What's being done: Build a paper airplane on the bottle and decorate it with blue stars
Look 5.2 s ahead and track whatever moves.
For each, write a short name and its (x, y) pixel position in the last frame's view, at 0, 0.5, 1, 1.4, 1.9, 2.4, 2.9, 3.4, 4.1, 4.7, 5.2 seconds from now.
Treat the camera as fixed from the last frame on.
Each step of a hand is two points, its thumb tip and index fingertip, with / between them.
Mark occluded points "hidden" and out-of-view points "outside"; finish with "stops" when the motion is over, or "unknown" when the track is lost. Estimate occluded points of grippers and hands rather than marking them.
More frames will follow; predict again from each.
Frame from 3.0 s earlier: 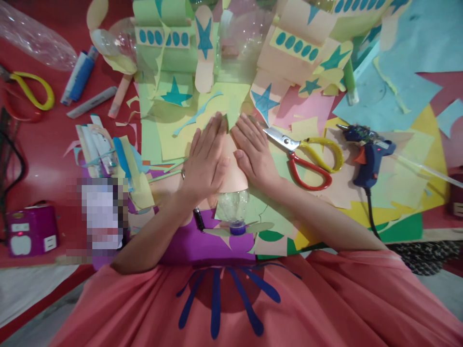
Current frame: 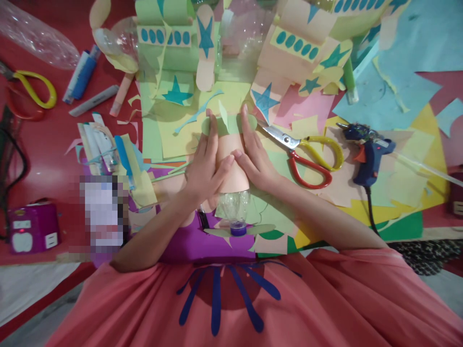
plastic bottle wrapped in peach paper with green tail fins: (231, 171) (231, 170) (232, 169) (231, 163) (229, 161) (228, 141) (234, 140) (225, 122) (216, 110) stops
rounded peach paper wing: hidden hidden hidden hidden (205, 185) (205, 185) (204, 184) (192, 205) (277, 205) (243, 198) (240, 196)
left hand: (232, 159)/(220, 119) (232, 159)/(222, 120) (233, 159)/(225, 119) (233, 154)/(223, 112) (179, 164)/(172, 137) (185, 170)/(187, 163) (191, 162)/(186, 164) (188, 152)/(196, 151) (244, 211)/(241, 166) (241, 183)/(231, 198) unknown
right hand: (234, 153)/(236, 107) (234, 152)/(233, 106) (235, 152)/(229, 111) (229, 142)/(225, 99) (252, 184)/(251, 147) (246, 208)/(233, 176) (250, 195)/(241, 164) (236, 189)/(222, 164) (303, 193)/(305, 211) (379, 175)/(389, 178) (358, 168)/(371, 169)

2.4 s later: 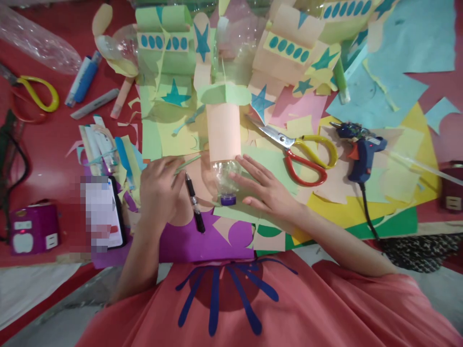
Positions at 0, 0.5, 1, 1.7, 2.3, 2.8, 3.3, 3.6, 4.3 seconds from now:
plastic bottle wrapped in peach paper with green tail fins: (224, 141) (230, 139) (221, 123) (213, 110) stops
rounded peach paper wing: (203, 183) (203, 183) (190, 199) (274, 202) (240, 195) (237, 193) (234, 191) (232, 187) (230, 192)
dark blue hot glue gun: (363, 151) (363, 151) (363, 151) (363, 151) (363, 151) (362, 148) (370, 147) (305, 168) (275, 178)
left hand: (184, 170)/(186, 163) (190, 162)/(185, 164) (186, 151)/(193, 149) (240, 206)/(236, 162) (238, 180)/(229, 196) unknown
right hand: (243, 206)/(230, 174) (247, 192)/(237, 163) (233, 186)/(220, 163) (297, 188)/(301, 206) (372, 172)/(382, 175) (353, 165)/(364, 166) (365, 153)/(354, 159) (307, 186)/(296, 189) (259, 191)/(267, 201)

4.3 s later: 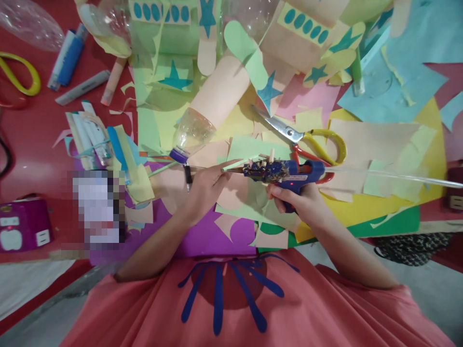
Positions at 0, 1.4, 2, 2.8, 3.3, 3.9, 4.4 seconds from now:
dark blue hot glue gun: (288, 175) (295, 173) (303, 171) (310, 167) (315, 166) (372, 154) hidden
left hand: (226, 173)/(241, 167) (236, 168)/(241, 165) (235, 168)/(240, 161) (236, 168)/(240, 163) (235, 168)/(241, 166) (234, 161)/(213, 184) (234, 162)/(218, 184)
right hand: (266, 188)/(273, 198) (270, 184)/(282, 197) (277, 182)/(290, 196) (286, 180)/(299, 193) (289, 176)/(303, 192) (366, 164)/(351, 163) unknown

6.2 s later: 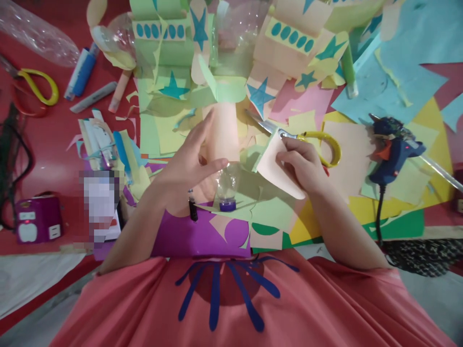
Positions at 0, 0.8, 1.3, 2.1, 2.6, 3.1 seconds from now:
plastic bottle wrapped in peach paper with green tail fins: (223, 141) (228, 154) stops
rounded peach paper wing: (279, 169) (292, 153) (286, 151) stops
left hand: (227, 164)/(217, 115) (237, 192)/(222, 134) (236, 196)/(222, 134) stops
right hand: (276, 157)/(284, 164) (261, 135)/(285, 143) (259, 142)/(278, 144) (257, 132)/(274, 146) (254, 134)/(268, 147) (255, 133)/(272, 145)

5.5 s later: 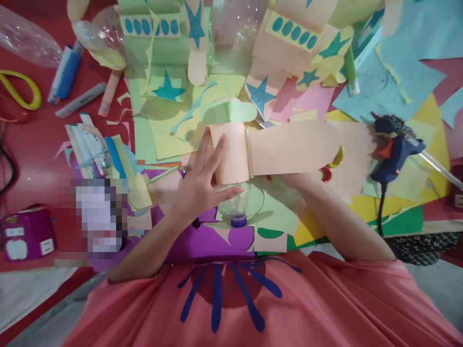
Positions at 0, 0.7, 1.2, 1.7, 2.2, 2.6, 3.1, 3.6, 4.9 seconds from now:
plastic bottle wrapped in peach paper with green tail fins: (230, 160) (230, 160) (230, 159) (230, 159) (230, 159) (230, 159) (231, 159) (231, 160) (224, 137)
rounded peach paper wing: hidden (293, 148) (291, 150) (290, 151) (289, 151) (288, 151) (291, 149) (292, 149) (275, 127)
left hand: (240, 201)/(224, 138) (240, 204)/(225, 138) (239, 203)/(225, 137) (239, 205)/(225, 137) (239, 204)/(224, 138) (238, 204)/(224, 138) (239, 204)/(227, 137) (239, 203)/(224, 137) (231, 184)/(219, 133)

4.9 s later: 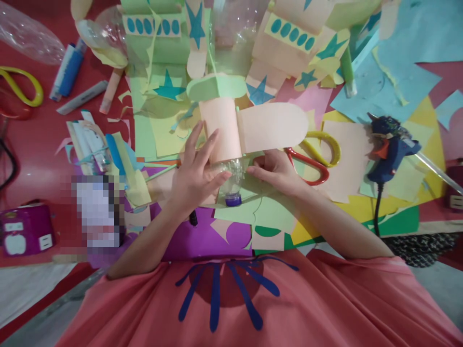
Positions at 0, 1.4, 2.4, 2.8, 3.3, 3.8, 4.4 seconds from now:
plastic bottle wrapped in peach paper with green tail fins: (222, 136) (224, 112) stops
rounded peach paper wing: (273, 126) (267, 112) stops
rounded peach paper wing: (163, 186) hidden (239, 193) (215, 192) (212, 191) (209, 198) (209, 200)
dark blue hot glue gun: (391, 147) (391, 147) (391, 147) (391, 147) (391, 148) (444, 146) (410, 165)
right hand: (241, 169)/(251, 164) (269, 166)/(258, 168) (251, 184)/(245, 188) (300, 172)/(298, 175) (371, 171)/(388, 175) (412, 165)/(413, 165) (379, 174)/(366, 177)

